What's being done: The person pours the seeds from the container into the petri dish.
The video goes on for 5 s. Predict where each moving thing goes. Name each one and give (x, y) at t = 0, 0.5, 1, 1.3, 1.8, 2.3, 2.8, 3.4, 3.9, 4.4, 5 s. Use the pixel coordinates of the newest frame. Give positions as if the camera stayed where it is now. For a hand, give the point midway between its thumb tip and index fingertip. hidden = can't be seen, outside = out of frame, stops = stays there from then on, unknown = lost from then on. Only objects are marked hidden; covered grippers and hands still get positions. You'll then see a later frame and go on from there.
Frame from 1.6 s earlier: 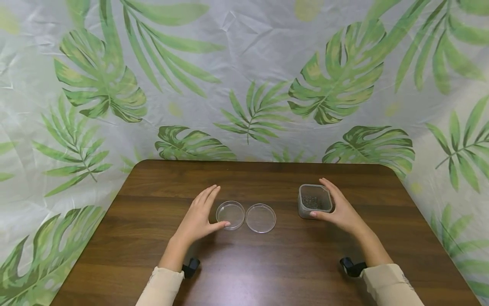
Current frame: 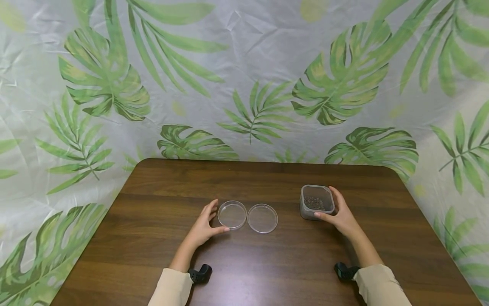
square clear plastic seed container: (317, 201) (317, 202) (317, 201) (316, 202) (315, 198) (309, 193) (300, 189) (284, 188) (274, 190) (267, 190) (259, 192)
right hand: (326, 199) (325, 199) (324, 199) (323, 200) (322, 195) (316, 191) (306, 188) (290, 188) (279, 189) (270, 190) (263, 192)

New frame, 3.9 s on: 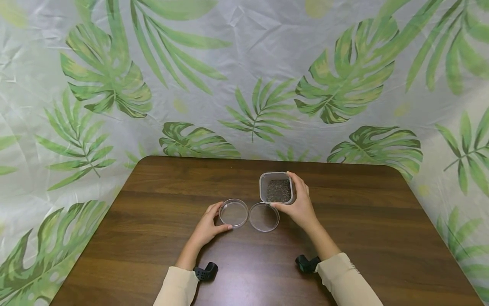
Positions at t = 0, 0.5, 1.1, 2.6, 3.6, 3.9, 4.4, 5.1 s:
square clear plastic seed container: (277, 189) (269, 189) (261, 191) (251, 195) stops
right hand: (281, 188) (272, 189) (265, 191) (253, 198) (251, 199) stops

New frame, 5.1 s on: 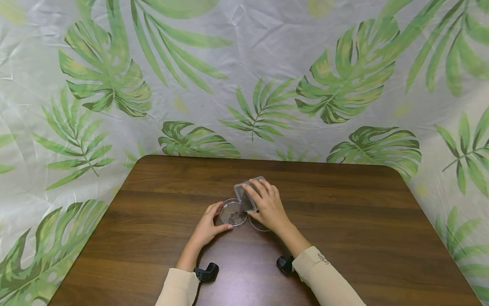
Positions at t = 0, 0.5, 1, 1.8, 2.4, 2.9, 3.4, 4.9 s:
square clear plastic seed container: (248, 196) (248, 195) (249, 195) (250, 195) (252, 193) (254, 192) (258, 191) (274, 191)
right hand: (249, 199) (249, 199) (250, 199) (252, 197) (256, 193) (259, 192) (263, 191) (281, 191)

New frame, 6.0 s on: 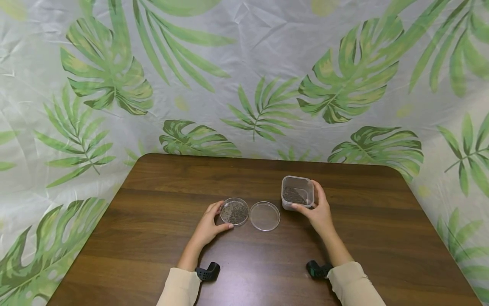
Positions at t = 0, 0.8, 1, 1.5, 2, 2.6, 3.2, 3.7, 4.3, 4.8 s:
square clear plastic seed container: (298, 193) (311, 196) (313, 197) stops
right hand: (305, 192) (319, 195) (321, 195) (323, 196) (324, 195) (327, 195) (329, 192) (327, 190) (319, 191) (305, 194)

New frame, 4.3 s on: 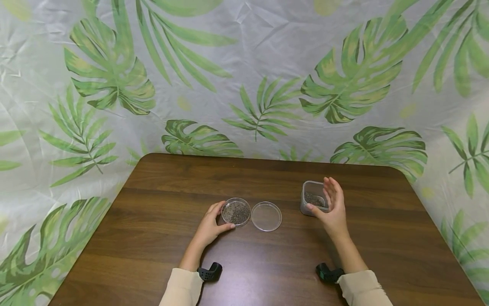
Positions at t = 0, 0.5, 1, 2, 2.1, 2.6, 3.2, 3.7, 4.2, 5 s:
right hand: (321, 192) (307, 194) (294, 200) (280, 209) (279, 209) (276, 212) (272, 215) stops

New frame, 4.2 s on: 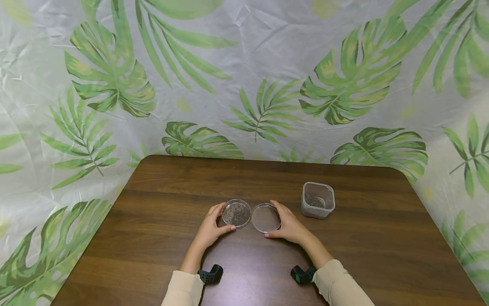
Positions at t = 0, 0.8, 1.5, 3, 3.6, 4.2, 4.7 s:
clear round petri dish lid: (266, 218) (266, 217) (263, 213) (251, 210) (246, 210) (243, 209) (238, 210)
right hand: (270, 216) (270, 213) (266, 209) (251, 207) (250, 207) (248, 209) (245, 210)

